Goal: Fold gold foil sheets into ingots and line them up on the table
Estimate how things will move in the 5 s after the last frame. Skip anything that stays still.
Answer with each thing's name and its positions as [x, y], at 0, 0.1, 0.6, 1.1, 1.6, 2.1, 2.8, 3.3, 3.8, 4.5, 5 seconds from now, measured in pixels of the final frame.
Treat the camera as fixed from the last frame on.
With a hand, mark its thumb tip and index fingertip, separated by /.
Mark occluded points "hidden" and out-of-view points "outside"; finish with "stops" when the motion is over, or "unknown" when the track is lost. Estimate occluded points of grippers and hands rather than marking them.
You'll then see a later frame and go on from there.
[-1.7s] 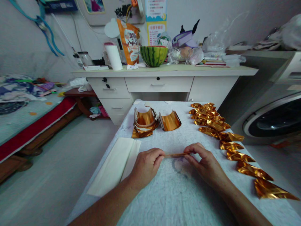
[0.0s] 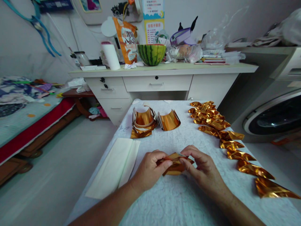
gold foil sheet with white backing: [175, 164] [176, 168] [177, 169] [172, 158] [168, 164] [170, 171] [171, 169] stops
left hand: [171, 161]/[170, 168] [172, 162]/[170, 168] [172, 167]/[171, 170] [157, 157]/[164, 156] [153, 166]/[164, 160] [165, 167]/[169, 168] [169, 177]/[169, 178] [167, 172]/[167, 177] [165, 170]/[166, 175] [165, 170]/[166, 175] [166, 171]/[168, 174]
right hand: [181, 158]/[179, 160] [181, 159]/[179, 160] [182, 158]/[179, 158] [184, 160]/[179, 161] [173, 168]/[173, 174] [178, 177]/[174, 181] [177, 172]/[176, 177] [175, 168]/[177, 175] [176, 169]/[177, 174] [175, 167]/[176, 174] [173, 168]/[176, 169]

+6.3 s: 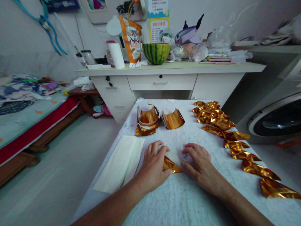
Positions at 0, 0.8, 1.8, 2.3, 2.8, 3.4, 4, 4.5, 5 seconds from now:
gold foil sheet with white backing: [171, 163] [170, 162] [181, 156] [182, 156] [180, 162] [178, 162] stops
left hand: [169, 169]/[170, 153] [166, 160]/[166, 141] [163, 167]/[177, 153] [177, 170]/[182, 174] [178, 176]/[178, 180] [174, 175]/[175, 176] [171, 171]/[172, 175] [170, 170]/[170, 172] [170, 169]/[170, 173]
right hand: [184, 161]/[183, 155] [182, 169]/[180, 148] [189, 150]/[192, 143] [188, 150]/[190, 145] [186, 157]/[184, 162] [183, 176]/[179, 174] [180, 168]/[179, 173] [179, 166]/[180, 171] [178, 166]/[179, 170]

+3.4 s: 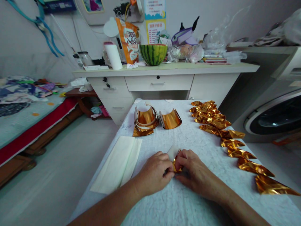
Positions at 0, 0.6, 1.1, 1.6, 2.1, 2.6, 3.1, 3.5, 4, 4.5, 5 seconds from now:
left hand: [171, 174]/[172, 175] [169, 170]/[169, 174] [168, 169]/[167, 172] [167, 169]/[167, 173] [167, 169]/[167, 172] [169, 170]/[168, 171] [166, 170]/[167, 168] [166, 170]/[167, 169] [165, 170]/[168, 166] [172, 167]/[169, 164] [172, 167]/[175, 146]
right hand: [180, 175]/[176, 173] [177, 168]/[176, 172] [176, 165]/[177, 170] [176, 166]/[176, 170] [176, 165]/[175, 169] [176, 165]/[175, 168] [174, 167]/[175, 168] [178, 168]/[173, 163] [184, 167]/[177, 163] [181, 155]/[181, 154] [182, 155]/[180, 155]

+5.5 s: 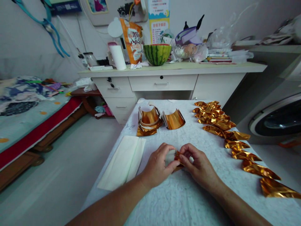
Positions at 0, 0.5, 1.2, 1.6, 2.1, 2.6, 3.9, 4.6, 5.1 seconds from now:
gold foil sheet with white backing: [175, 159] [170, 159] [176, 152] [179, 153] [179, 157] [180, 159] [180, 155] stops
left hand: [177, 162]/[177, 153] [167, 145]/[166, 148] [165, 149]/[164, 149] [169, 150]/[172, 153] [170, 158]/[177, 155] [171, 161]/[177, 161] [174, 163]/[180, 162] stops
right hand: [179, 155]/[180, 158] [182, 156]/[177, 148] [188, 145]/[180, 149] [186, 148]/[183, 153] [185, 152]/[186, 153] [188, 152]/[184, 152] [184, 175]/[179, 164] [186, 172]/[176, 162] [188, 169]/[178, 165]

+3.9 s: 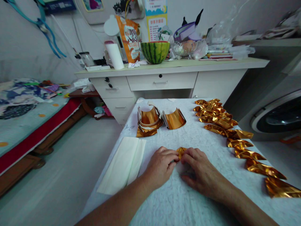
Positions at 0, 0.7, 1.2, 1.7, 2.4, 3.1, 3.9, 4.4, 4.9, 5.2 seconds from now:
right hand: [186, 176]/[180, 165] [188, 173]/[178, 162] [190, 169]/[180, 166] [181, 174]/[177, 164] [182, 165]/[180, 168] [183, 162]/[182, 167] [182, 161]/[182, 165] [182, 162]/[182, 165] [182, 164]/[181, 160] [187, 165]/[182, 155]

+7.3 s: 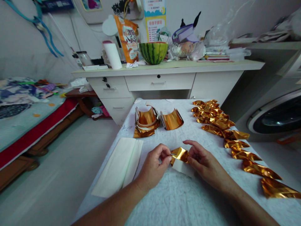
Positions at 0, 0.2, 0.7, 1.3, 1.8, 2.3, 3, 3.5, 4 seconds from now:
gold foil sheet with white backing: [181, 160] [178, 162] [175, 163] stops
left hand: [169, 157]/[170, 156] [168, 155]/[173, 153] [167, 152]/[173, 152] [165, 151]/[173, 150] [164, 152]/[170, 151] [165, 161]/[169, 164] [166, 173]/[176, 173] [168, 175]/[175, 173] [168, 179]/[177, 172]
right hand: [186, 156]/[182, 144] [184, 160]/[177, 148] [183, 162]/[176, 151] [181, 161]/[174, 153] [179, 161]/[168, 157] [180, 164]/[168, 155] [181, 166]/[168, 157] [190, 176]/[171, 155] [180, 165]/[177, 166]

